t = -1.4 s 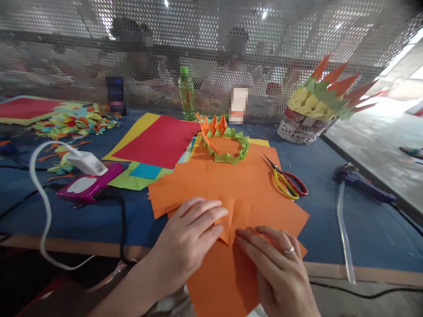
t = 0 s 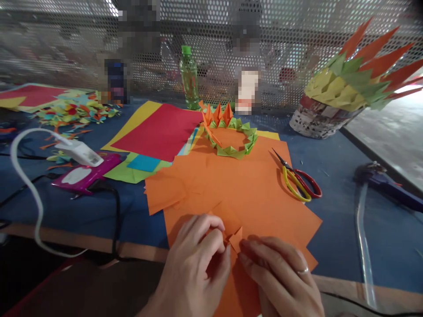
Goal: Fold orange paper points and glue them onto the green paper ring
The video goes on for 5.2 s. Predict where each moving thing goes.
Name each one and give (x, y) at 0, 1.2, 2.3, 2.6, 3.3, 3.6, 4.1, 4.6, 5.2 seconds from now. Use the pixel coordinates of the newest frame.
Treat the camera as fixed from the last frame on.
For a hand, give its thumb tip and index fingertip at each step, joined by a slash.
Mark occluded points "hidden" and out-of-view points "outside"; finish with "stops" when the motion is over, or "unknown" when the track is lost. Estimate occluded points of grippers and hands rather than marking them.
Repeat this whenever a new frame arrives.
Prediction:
left hand: (216, 241)/(219, 260) (215, 239)/(220, 211) (225, 278)/(234, 256) (225, 280)/(229, 259) (225, 284)/(232, 261) (223, 284)/(233, 262) (233, 283)/(238, 260) (228, 279)/(237, 261) (232, 285)/(238, 261)
right hand: (255, 266)/(242, 260) (251, 265)/(238, 257) (258, 255)/(239, 239) (245, 246)/(231, 238) (244, 239)/(246, 251) (245, 239)/(246, 250) (245, 241)/(245, 249) (249, 238)/(247, 240) (247, 237)/(244, 234)

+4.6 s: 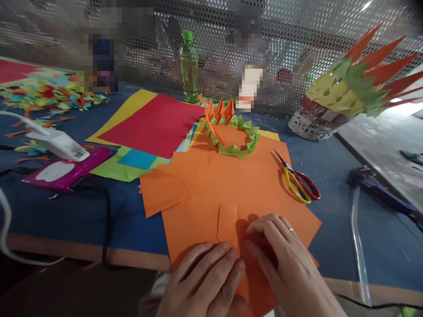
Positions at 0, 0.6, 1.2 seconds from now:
left hand: (233, 285)/(241, 265) (240, 293)/(243, 266) (238, 286)/(244, 263)
right hand: (253, 240)/(251, 243) (251, 240)/(248, 237) (255, 223)/(247, 207)

